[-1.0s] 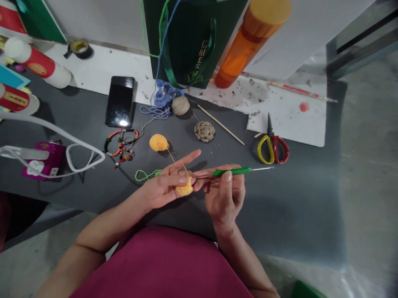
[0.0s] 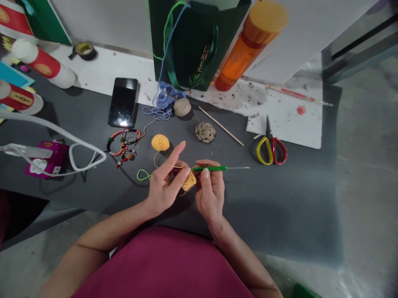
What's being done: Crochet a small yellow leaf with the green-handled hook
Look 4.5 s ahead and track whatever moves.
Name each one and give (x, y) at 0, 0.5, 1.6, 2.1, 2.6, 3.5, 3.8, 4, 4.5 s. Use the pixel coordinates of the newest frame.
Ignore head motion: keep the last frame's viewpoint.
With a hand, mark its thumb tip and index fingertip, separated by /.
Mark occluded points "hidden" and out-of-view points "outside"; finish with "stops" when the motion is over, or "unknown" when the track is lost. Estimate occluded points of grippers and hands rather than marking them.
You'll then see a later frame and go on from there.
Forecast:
green-handled crochet hook: (210, 169) (203, 161) stops
small yellow crocheted leaf: (189, 181) (182, 178) (201, 177) (200, 173) (202, 175) stops
left hand: (190, 168)/(188, 140) (181, 161)/(181, 142) (193, 170)/(199, 164) (193, 166)/(196, 157) (180, 185)/(191, 182) (196, 190)/(204, 181) (193, 187)/(202, 182) (191, 188)/(205, 184) (188, 190)/(203, 184)
right hand: (201, 170)/(196, 165) (186, 173)/(188, 176) (204, 197)/(195, 185) (205, 193)/(196, 181) (214, 178)/(208, 172) (203, 167)/(203, 172) (203, 169)/(202, 172) (204, 168)/(202, 174) (205, 166)/(204, 172)

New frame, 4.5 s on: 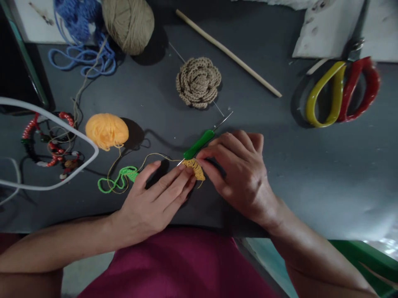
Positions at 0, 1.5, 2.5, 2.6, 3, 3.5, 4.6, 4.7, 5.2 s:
green-handled crochet hook: (200, 144) (200, 144) (200, 144) (200, 144) (200, 144) (200, 144) (195, 189) (202, 207) (211, 242)
small yellow crocheted leaf: (195, 169) (186, 162) (179, 159) (180, 161) (176, 166) (180, 169) (176, 185) (171, 200) (176, 211)
left hand: (177, 192)/(197, 181) (181, 195)/(198, 177) (178, 199)/(193, 171) (179, 202)/(194, 175) (178, 203)/(184, 184) (183, 207)/(194, 191) (180, 196)/(180, 163) (185, 210)/(182, 164) (195, 237)/(202, 217)
right hand: (198, 154)/(198, 162) (203, 196)/(191, 183) (209, 200)/(200, 190) (215, 191)/(201, 181) (198, 182)/(174, 171) (198, 180)/(170, 172) (200, 195)/(198, 192) (202, 213)/(201, 207) (214, 271)/(213, 224)

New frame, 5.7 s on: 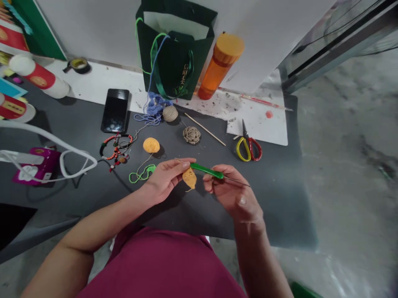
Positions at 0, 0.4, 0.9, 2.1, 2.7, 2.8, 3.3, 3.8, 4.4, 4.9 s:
green-handled crochet hook: (207, 171) (200, 163) (208, 158) (200, 166) (200, 170) (201, 165) (217, 160) (216, 157) (199, 174) (209, 161)
small yellow crocheted leaf: (189, 177) (184, 167) (195, 167) (186, 174) stops
left hand: (194, 165)/(193, 165) (187, 159)/(185, 161) (179, 150)/(182, 171) (189, 163)/(182, 133) (187, 163)/(181, 137) (186, 163)/(184, 142) (184, 163)/(185, 143) (185, 165)/(182, 141) (187, 164)/(174, 135) (185, 165)/(185, 145)
right hand: (232, 195)/(211, 170) (190, 161)/(192, 159) (196, 159)/(199, 158) (189, 167)/(191, 163) (188, 167)/(189, 163) (189, 165)/(191, 162) (208, 162)/(203, 163) (208, 157)/(204, 161) (188, 170)/(187, 165) (201, 161)/(198, 163)

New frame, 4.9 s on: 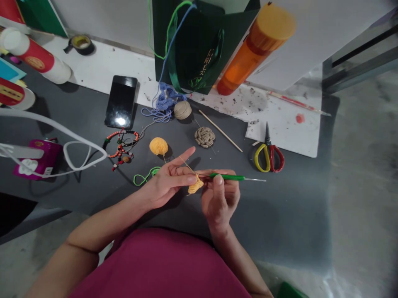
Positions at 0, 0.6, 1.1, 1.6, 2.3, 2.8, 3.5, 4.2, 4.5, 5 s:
green-handled crochet hook: (226, 176) (233, 173) (225, 166) (234, 182) (235, 185) (239, 186) (234, 187) (230, 188) (236, 203) (239, 198)
small yellow crocheted leaf: (195, 185) (193, 190) (189, 184) (191, 184) (190, 184) (193, 184) (189, 182) stops
right hand: (216, 174)/(211, 174) (224, 172)/(217, 175) (221, 167)/(214, 169) (220, 179)/(219, 179) (219, 182)/(220, 180) (221, 182)/(224, 182) (216, 183)/(219, 182) (213, 185)/(212, 179) (218, 191)/(217, 185) (220, 191)/(219, 185)

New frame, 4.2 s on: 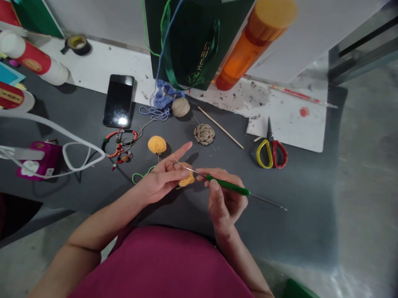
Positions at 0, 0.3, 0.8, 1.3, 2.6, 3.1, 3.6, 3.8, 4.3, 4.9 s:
green-handled crochet hook: (228, 185) (234, 201) (237, 195) (236, 194) (217, 198) (209, 196) (232, 177) (236, 176) (221, 175) (222, 184)
small yellow crocheted leaf: (187, 180) (185, 177) (186, 179) (185, 180) (189, 178) (190, 182) (190, 188) (188, 188) (189, 187) (189, 184)
left hand: (191, 172)/(191, 144) (191, 169)/(192, 145) (193, 170)/(194, 146) (193, 170)/(194, 146) (194, 172)/(178, 133) (195, 175)/(184, 141) (192, 175)/(191, 147) (191, 175)/(194, 149) stops
right hand: (211, 182)/(210, 177) (216, 189)/(214, 182) (218, 189)/(216, 182) (217, 188)/(215, 182) (197, 182)/(198, 180) (194, 180)/(191, 180) (219, 174)/(214, 174) (224, 173)/(217, 174) (210, 174)/(209, 173) (207, 178)/(207, 178)

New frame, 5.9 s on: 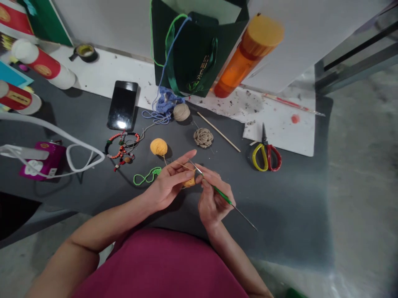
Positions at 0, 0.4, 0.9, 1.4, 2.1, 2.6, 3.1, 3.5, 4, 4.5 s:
small yellow crocheted leaf: (189, 181) (192, 187) (202, 200) (208, 195) (199, 185) (193, 181) (192, 179) (196, 178) (198, 181) (199, 183)
red and yellow scissors: (266, 152) (266, 152) (266, 152) (266, 152) (266, 152) (266, 152) (264, 150) (280, 219) (239, 224) (236, 223)
left hand: (196, 172)/(197, 153) (200, 178)/(197, 155) (213, 191)/(206, 164) (221, 185)/(216, 162) (210, 175)/(206, 155) (205, 171)/(200, 152) (202, 169)/(197, 148) (201, 173)/(199, 148) (202, 176)/(203, 151) (205, 179)/(207, 153)
right hand: (202, 180)/(201, 178) (202, 185)/(200, 184) (209, 195)/(208, 197) (224, 191)/(225, 191) (228, 186)/(228, 185) (216, 179)/(212, 175) (262, 155)/(269, 140) (300, 225)/(248, 186) (247, 222)/(211, 207) (247, 223)/(208, 206)

